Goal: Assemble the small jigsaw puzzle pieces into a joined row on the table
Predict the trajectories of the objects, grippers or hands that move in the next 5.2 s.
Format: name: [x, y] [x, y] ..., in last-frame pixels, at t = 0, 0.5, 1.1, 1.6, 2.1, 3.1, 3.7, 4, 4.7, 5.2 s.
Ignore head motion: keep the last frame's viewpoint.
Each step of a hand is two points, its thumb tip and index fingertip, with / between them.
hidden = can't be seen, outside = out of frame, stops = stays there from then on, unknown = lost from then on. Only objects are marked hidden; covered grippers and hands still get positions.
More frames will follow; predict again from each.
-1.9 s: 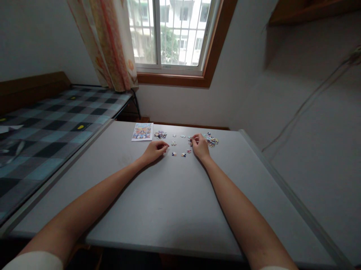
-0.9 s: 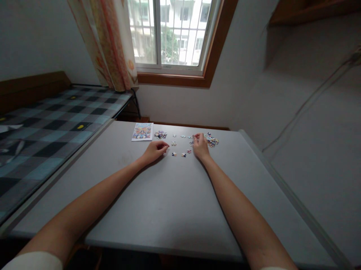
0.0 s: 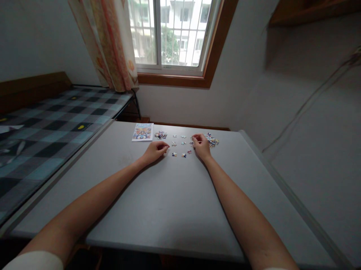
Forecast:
right hand: [193, 137]/[192, 138] [188, 142]/[185, 142] [188, 143]/[184, 142] [190, 143]/[184, 141] [183, 145]/[184, 142] [185, 145]/[185, 142] [185, 145]/[185, 142] [184, 146]/[184, 143] [184, 146]/[184, 142] [185, 146]/[183, 145]

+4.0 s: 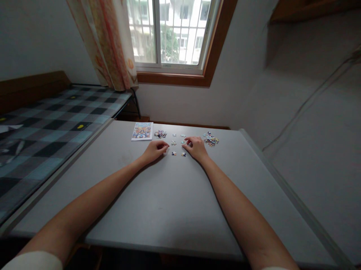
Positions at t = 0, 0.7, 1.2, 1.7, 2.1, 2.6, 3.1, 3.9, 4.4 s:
right hand: [184, 145]/[184, 142] [184, 145]/[184, 141] [184, 145]/[183, 144] [183, 145]/[184, 146] [183, 144]/[183, 145] [193, 142]/[186, 141] [190, 144]/[182, 143] [187, 143]/[182, 144] [187, 144]/[181, 147]

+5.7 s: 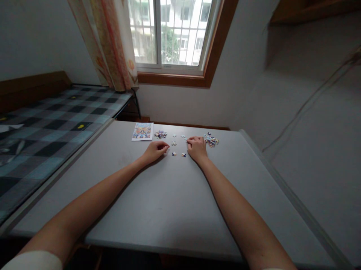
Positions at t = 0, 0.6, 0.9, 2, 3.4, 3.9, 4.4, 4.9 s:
left hand: [167, 148]/[169, 149] [168, 148]/[169, 149] [167, 148]/[169, 149] [168, 148]/[169, 149] [168, 149]/[169, 150] [168, 149]/[169, 150] [169, 149]/[170, 150] [174, 156]/[176, 154]
right hand: [189, 144]/[186, 143] [196, 141]/[192, 135] [197, 141]/[193, 138] [194, 148]/[193, 145] [188, 154]/[190, 143] [185, 155]/[185, 150] [184, 159]/[184, 156] [190, 144]/[191, 144]

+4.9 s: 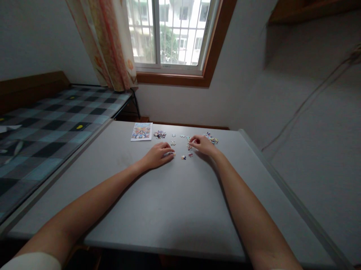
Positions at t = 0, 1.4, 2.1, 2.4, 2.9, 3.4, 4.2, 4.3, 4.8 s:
left hand: [173, 156]/[175, 153] [173, 155]/[174, 155] [163, 147]/[163, 141] [164, 148]/[163, 143] [166, 148]/[166, 139] [166, 143]/[166, 137] [165, 144]/[166, 139] [163, 142]/[163, 139] [162, 142]/[162, 140]

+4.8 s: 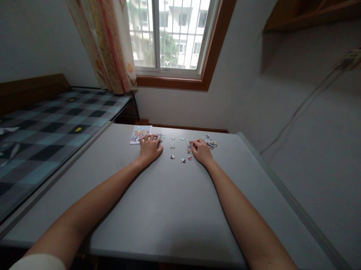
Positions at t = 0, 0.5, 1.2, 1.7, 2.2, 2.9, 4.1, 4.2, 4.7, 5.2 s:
turquoise jigsaw piece: hidden hidden hidden hidden hidden [164, 139] [175, 144] [175, 145] [195, 139] [193, 139]
left hand: [161, 145]/[162, 143] [162, 145]/[162, 145] [165, 146]/[163, 142] [164, 146]/[163, 143] [164, 146]/[163, 143] [164, 145]/[166, 141] [171, 151]/[175, 146] [172, 152]/[176, 147] [166, 148]/[166, 147] [167, 148]/[167, 145]
right hand: [193, 146]/[189, 143] [193, 146]/[189, 143] [193, 146]/[189, 144] [193, 146]/[189, 144] [193, 146]/[190, 144] [194, 146]/[189, 143] [175, 146]/[172, 144] [174, 147]/[172, 146] [194, 138]/[195, 138] [194, 139]/[193, 138]

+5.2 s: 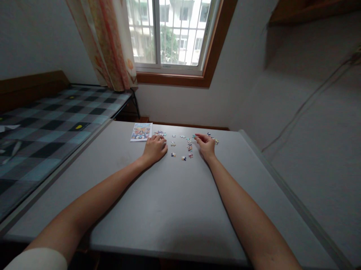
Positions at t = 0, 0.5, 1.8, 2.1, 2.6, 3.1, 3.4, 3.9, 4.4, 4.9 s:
turquoise jigsaw piece: [194, 137] [173, 142] stops
right hand: [195, 136]/[194, 135] [175, 144]/[172, 143] stops

